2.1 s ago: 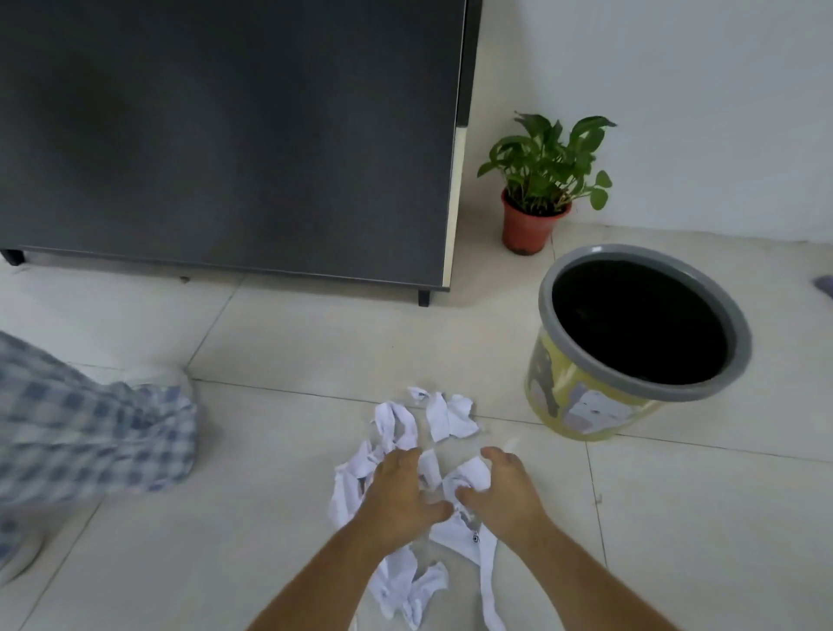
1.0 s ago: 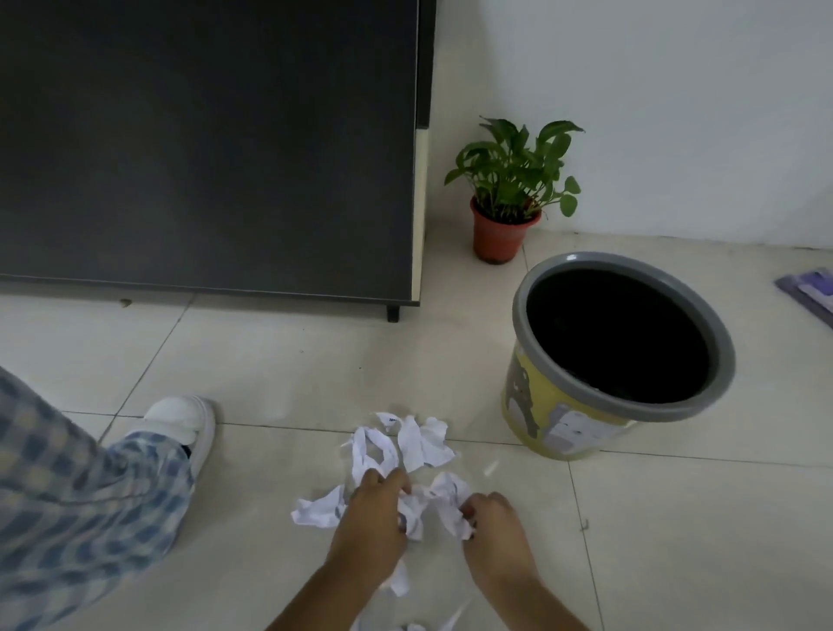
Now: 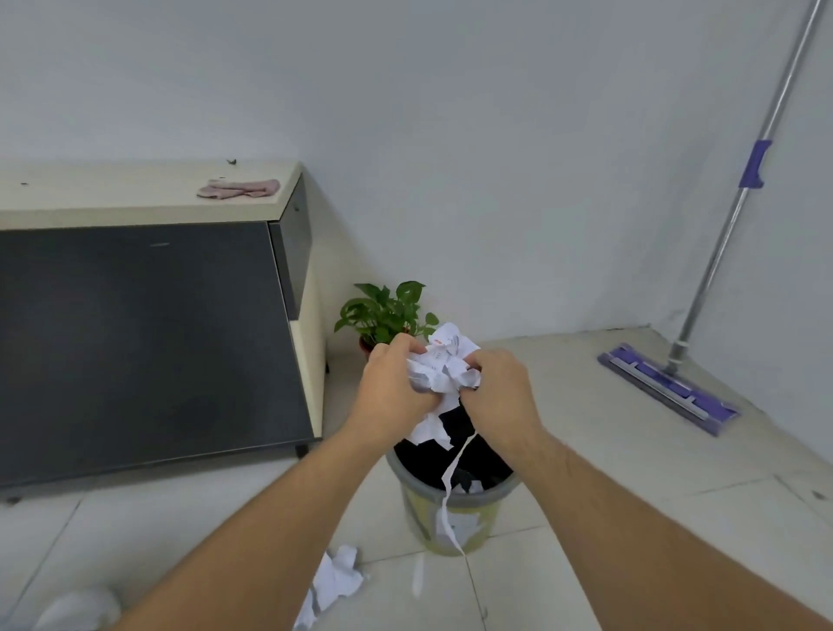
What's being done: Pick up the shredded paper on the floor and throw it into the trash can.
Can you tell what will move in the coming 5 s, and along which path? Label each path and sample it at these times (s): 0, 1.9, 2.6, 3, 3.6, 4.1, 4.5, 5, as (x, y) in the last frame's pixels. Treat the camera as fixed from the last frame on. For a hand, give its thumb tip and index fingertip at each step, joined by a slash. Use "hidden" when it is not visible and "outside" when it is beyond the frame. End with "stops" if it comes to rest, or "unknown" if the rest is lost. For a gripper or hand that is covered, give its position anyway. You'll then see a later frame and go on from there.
large bunch of shredded white paper: (442, 371) (455, 475) (455, 475) (455, 475) hidden hidden hidden hidden
bunch of white paper scraps: hidden outside (297, 536) (393, 395) hidden hidden hidden hidden
bunch of white paper scraps: (333, 578) (333, 578) (333, 578) (333, 578) (333, 578) (333, 578) (333, 578) outside
left hand: (442, 391)/(427, 353) outside (296, 505)/(282, 505) (381, 382)/(370, 387) (436, 453)/(439, 424) outside/(304, 567) (303, 625)/(354, 566) outside/(335, 629)
right hand: (477, 382)/(474, 391) outside (364, 501)/(357, 494) (441, 363)/(434, 354) (465, 418)/(494, 407) outside outside outside/(376, 629)

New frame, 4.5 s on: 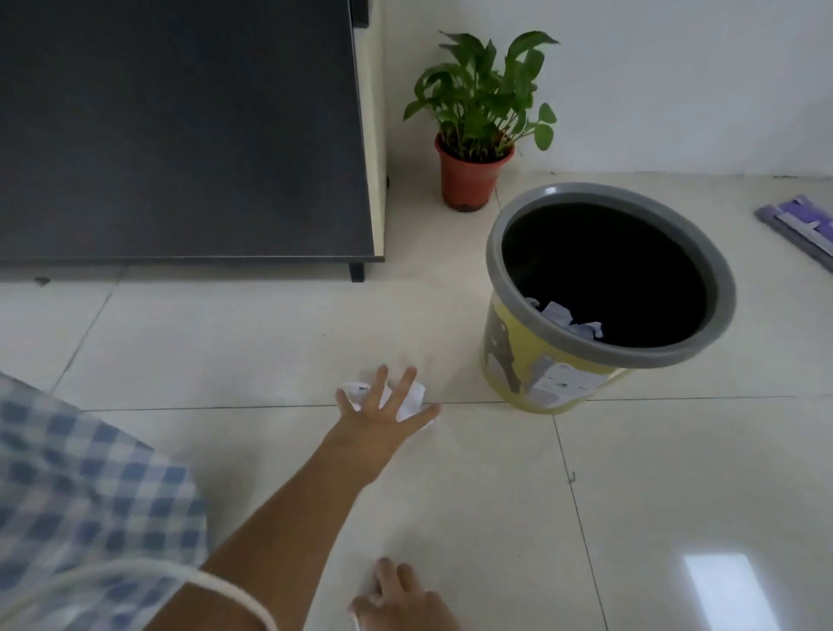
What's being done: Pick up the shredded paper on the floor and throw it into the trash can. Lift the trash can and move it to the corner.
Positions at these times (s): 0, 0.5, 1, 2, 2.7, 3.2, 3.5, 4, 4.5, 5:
yellow trash can with gray rim: (600, 295) (600, 295) (600, 295) (600, 295) (620, 287) (640, 262) outside hidden hidden hidden
bunch of white paper scraps: (393, 398) (357, 472) (399, 353) (604, 187) hidden hidden hidden hidden hidden hidden
small crumpled white paper scrap: (416, 566) (440, 493) (453, 386) (712, 172) hidden hidden hidden hidden hidden hidden
left hand: (363, 454)/(423, 405) (389, 470)/(397, 462) (411, 396)/(422, 373) (690, 188)/(687, 157) (531, 253)/(476, 229) (520, 255)/(510, 245) outside unknown
right hand: outside (447, 511)/(448, 474) (448, 412)/(458, 364) (681, 206)/(726, 150) (697, 298)/(736, 277) (719, 304)/(744, 269) outside unknown

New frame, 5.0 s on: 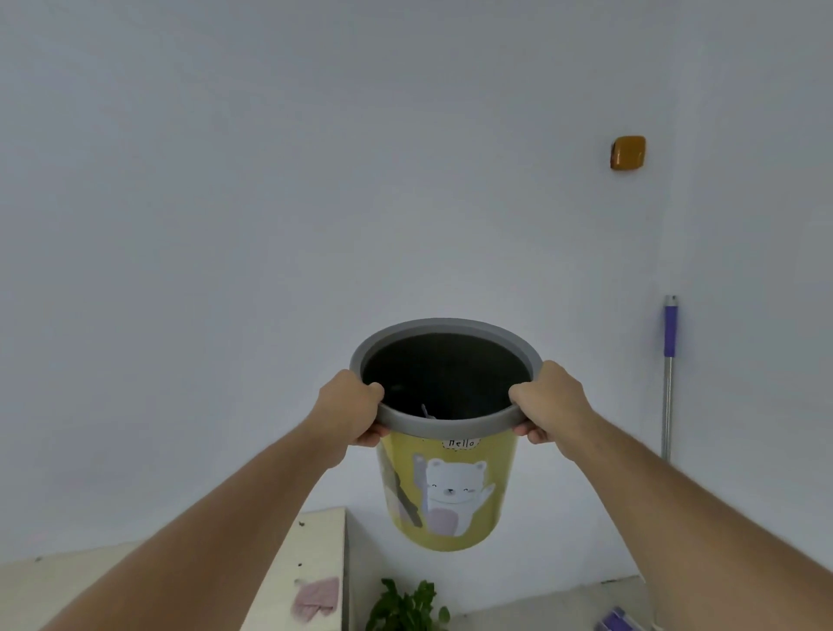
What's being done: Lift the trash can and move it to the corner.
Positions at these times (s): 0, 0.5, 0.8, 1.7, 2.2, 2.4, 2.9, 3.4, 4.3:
yellow trash can with gray rim: (446, 427) (520, 412) (553, 376) (554, 341) (562, 337) (559, 342) (562, 435) (554, 580) outside
left hand: (369, 389)/(375, 395) (452, 381)/(456, 386) (490, 355)/(490, 357) (512, 332)/(515, 334) (520, 331)/(520, 334) (521, 338)/(519, 339) (528, 441)/(524, 438) (522, 579)/(518, 576) outside/(510, 629)
right hand: (522, 396)/(523, 383) (580, 388)/(584, 382) (600, 365)/(603, 360) (593, 338)/(598, 334) (598, 329)/(602, 331) (595, 334)/(601, 337) (599, 449)/(606, 442) (588, 596)/(596, 588) outside

